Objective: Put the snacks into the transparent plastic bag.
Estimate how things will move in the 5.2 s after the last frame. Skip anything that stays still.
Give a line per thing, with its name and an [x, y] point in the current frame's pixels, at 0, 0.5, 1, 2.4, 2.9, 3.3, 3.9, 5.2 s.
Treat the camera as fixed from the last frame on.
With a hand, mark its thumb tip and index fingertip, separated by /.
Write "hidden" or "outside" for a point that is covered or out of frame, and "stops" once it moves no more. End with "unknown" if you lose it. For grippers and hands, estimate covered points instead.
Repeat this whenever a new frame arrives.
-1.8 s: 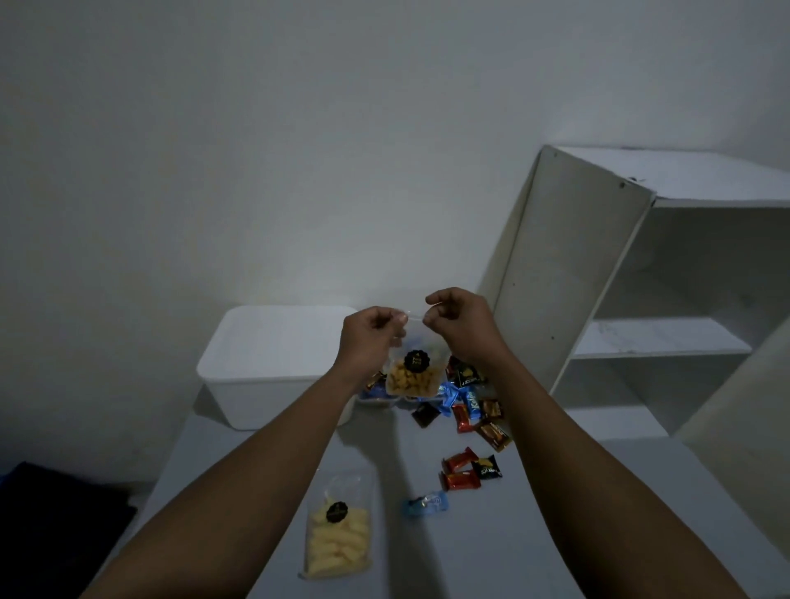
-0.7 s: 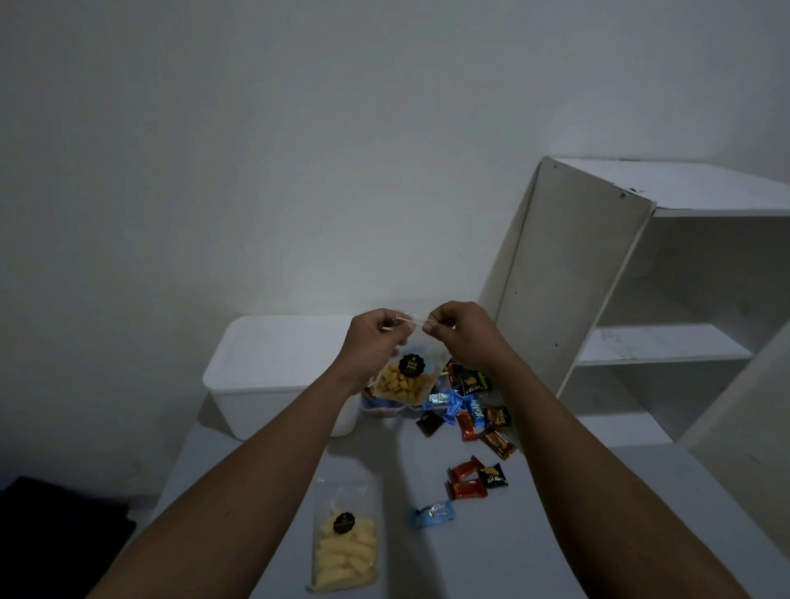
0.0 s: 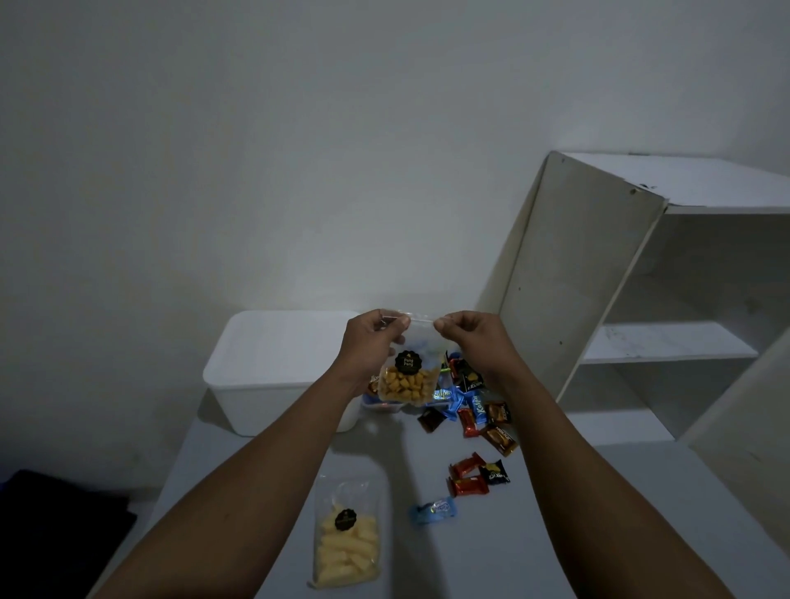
clear bag of golden-brown snacks: [409, 366] [410, 358] [400, 400] [407, 425] [406, 430] [407, 441] [406, 415] [428, 492]
left hand: [405, 320]/[406, 319] [396, 308]/[395, 313] [404, 355]/[405, 354] [407, 426]/[406, 404] [406, 412]/[409, 410] [404, 415]/[409, 417] [397, 393]/[403, 393] [426, 494]/[416, 475]
right hand: [436, 322]/[437, 330] [447, 319]/[441, 320] [412, 369]/[406, 382] [419, 430]/[419, 403] [421, 421]/[418, 422] [420, 412]/[419, 428] [402, 394]/[401, 401] [433, 483]/[429, 473]

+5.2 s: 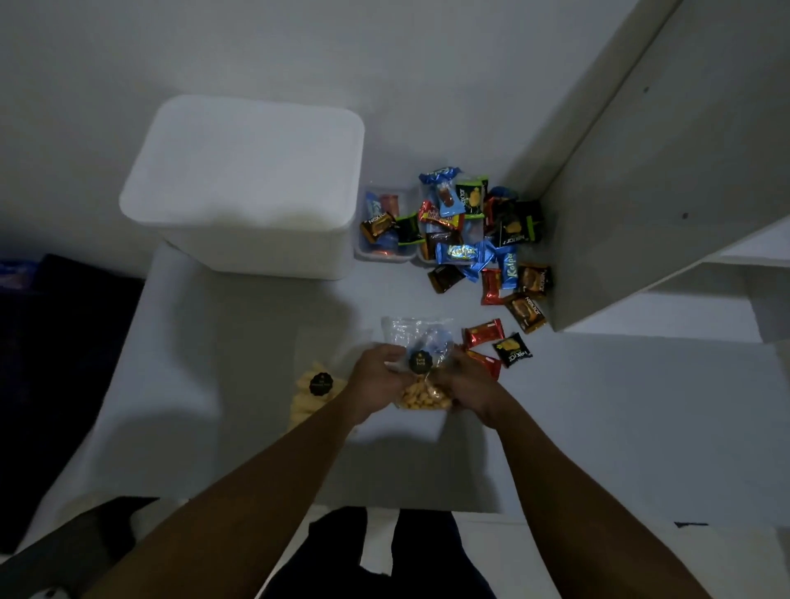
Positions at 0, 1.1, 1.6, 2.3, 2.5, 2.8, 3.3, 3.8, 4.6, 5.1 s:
clear bag of golden-brown snacks: [421, 368] [398, 408] [403, 402] stops
clear bag of dark snacks: hidden hidden hidden hidden hidden hidden hidden hidden [538, 237] [534, 190]
clear tub of wrapped snacks: [451, 225] [451, 225] [451, 225] [451, 225] [451, 225] [451, 225] [466, 212] [478, 214] [413, 358] [413, 358]
left hand: [414, 379]/[407, 354] [430, 353]/[414, 321] [506, 252]/[496, 250] [519, 202]/[497, 191] [514, 204]/[487, 192] [500, 202]/[506, 208] [472, 184]/[457, 187] [507, 220]/[507, 221] [531, 222]/[536, 213] [535, 171]/[537, 153]
right hand: [424, 372]/[423, 356] [447, 343]/[446, 343] [524, 248]/[519, 252] [519, 236]/[510, 237] [524, 224]/[511, 230] [531, 187]/[519, 187] [521, 198]/[520, 197] [534, 221]/[534, 213] [536, 254]/[537, 247] [561, 192]/[551, 196]

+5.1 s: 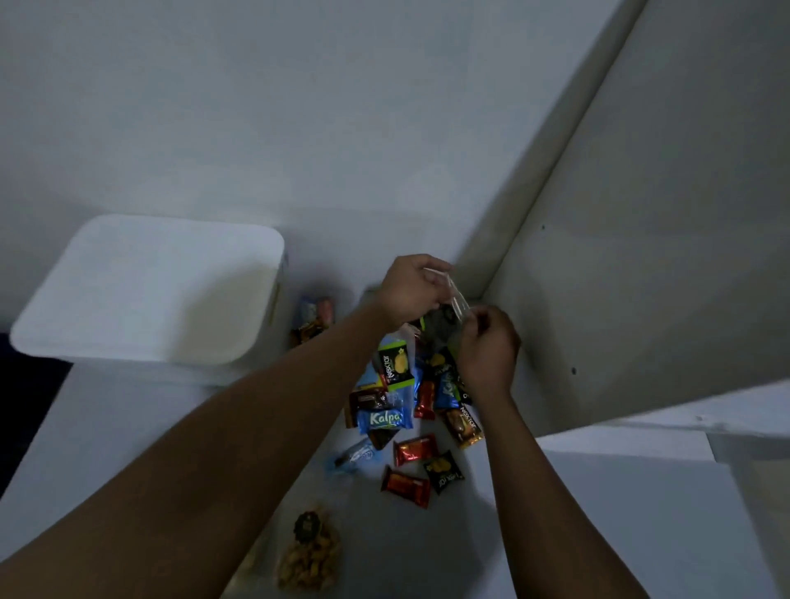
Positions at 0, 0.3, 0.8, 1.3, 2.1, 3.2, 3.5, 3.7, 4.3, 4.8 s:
clear bag of dark snacks: [447, 314] [419, 319] [297, 397] [198, 429] [154, 458] [105, 437] [90, 471] [146, 503] [108, 404] [83, 490]
left hand: [446, 296]/[448, 278] [414, 282]/[417, 263] [290, 295]/[303, 292] [152, 319]/[172, 327] [99, 328]/[106, 355] [10, 256]/outside [95, 338]/[115, 362] [113, 365]/[170, 361] [16, 223]/[67, 228] [71, 308]/[82, 362]
right hand: [474, 317]/[466, 319] [464, 273]/[456, 279] [317, 317]/[340, 325] [221, 311]/[242, 331] [166, 363]/[213, 359] [180, 383]/[198, 386] [102, 410]/[153, 396] [113, 392]/[136, 407] [145, 370]/[209, 416] [58, 420]/[106, 443]

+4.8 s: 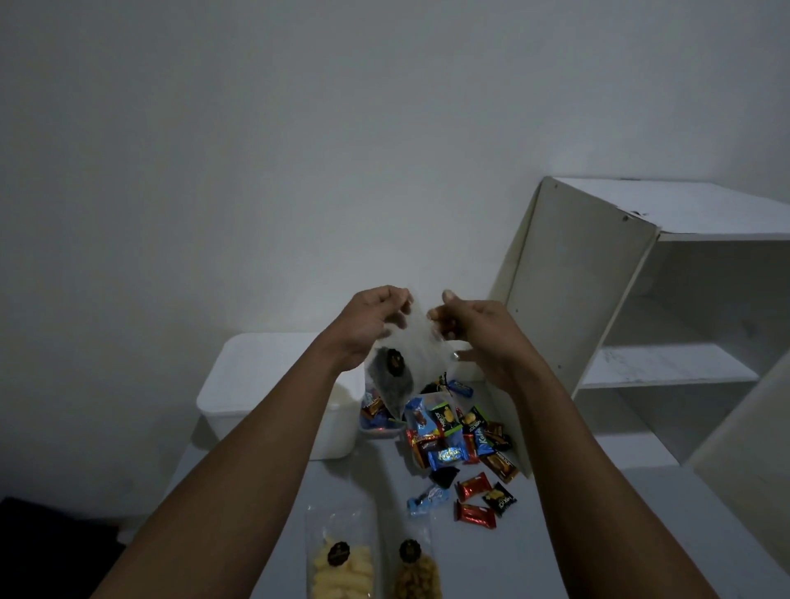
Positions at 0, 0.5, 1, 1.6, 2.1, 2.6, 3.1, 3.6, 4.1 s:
clear bag of dark snacks: [402, 358] [418, 369] [419, 362] [427, 359] [428, 368] [449, 422] [478, 528] [479, 545] [485, 544]
left hand: [404, 292]/[411, 306] [430, 301]/[430, 304] [427, 338]/[430, 329] [427, 338]/[429, 327] [420, 350]/[424, 332] [441, 403]/[441, 403] [481, 529]/[452, 493] [484, 556]/[468, 523] [481, 512]/[470, 496]
right hand: [442, 295]/[429, 322] [426, 311]/[419, 326] [438, 312]/[432, 318] [441, 331]/[436, 323] [437, 350]/[434, 323] [490, 367]/[472, 361] [486, 539]/[490, 542] [494, 543]/[502, 543] [488, 501]/[487, 489]

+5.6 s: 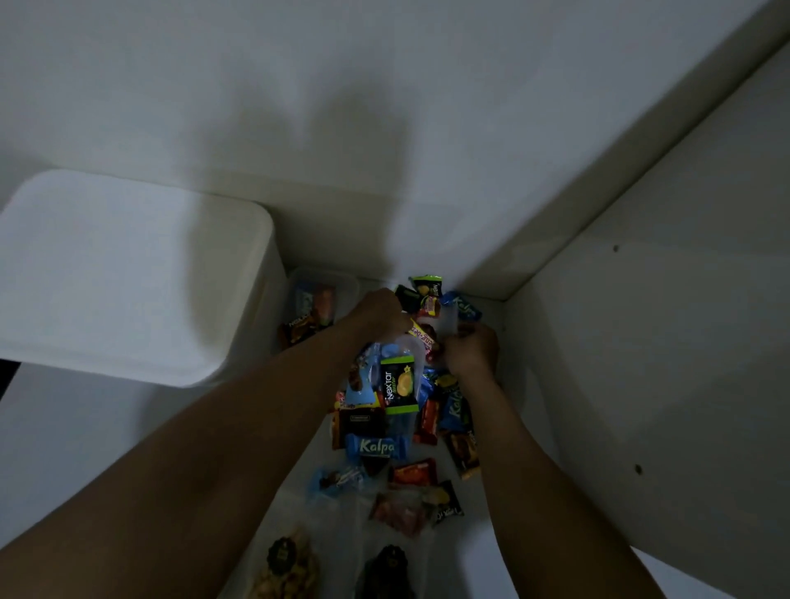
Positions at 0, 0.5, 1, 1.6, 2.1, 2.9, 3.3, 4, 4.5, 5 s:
clear bag of orange snacks: [426, 325] [421, 316] [404, 407] [274, 522] outside outside outside outside outside outside
left hand: [404, 322]/[395, 328] [426, 284]/[420, 277] [386, 369]/[394, 361] [249, 452]/[270, 430] outside unknown
right hand: [441, 331]/[446, 331] [442, 307]/[442, 293] [397, 387]/[398, 374] [288, 471]/[283, 458] outside unknown

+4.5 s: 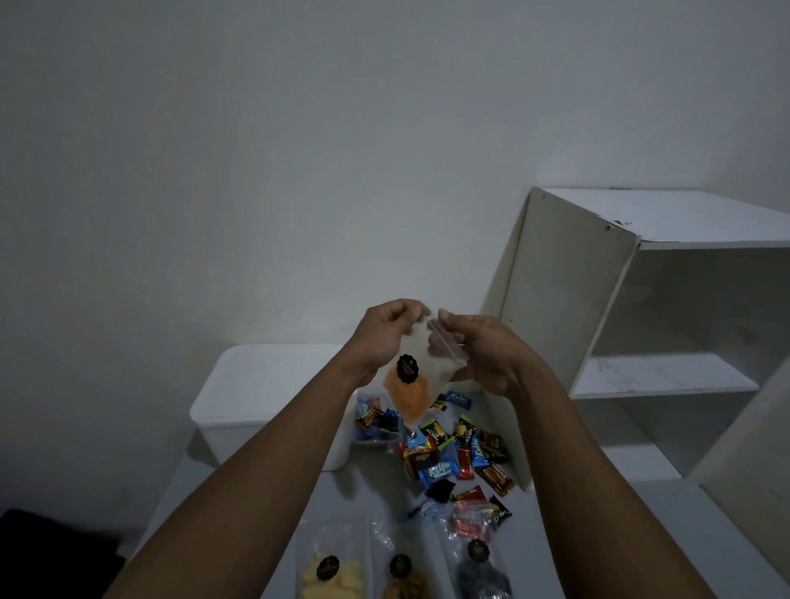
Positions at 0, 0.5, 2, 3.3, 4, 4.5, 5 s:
clear bag of orange snacks: [413, 368] [426, 365] [406, 354] [406, 362] [401, 373] [393, 368] [390, 362]
left hand: [416, 307]/[430, 314] [424, 317]/[427, 323] [409, 331]/[412, 325] [405, 329]/[407, 329] [407, 319]/[411, 324] [405, 314]/[407, 326] [403, 318]/[404, 319]
right hand: [437, 318]/[427, 334] [432, 324]/[424, 331] [423, 326]/[419, 326] [411, 330]/[405, 336] [422, 325]/[424, 335] [417, 321]/[418, 335] [417, 321]/[417, 332]

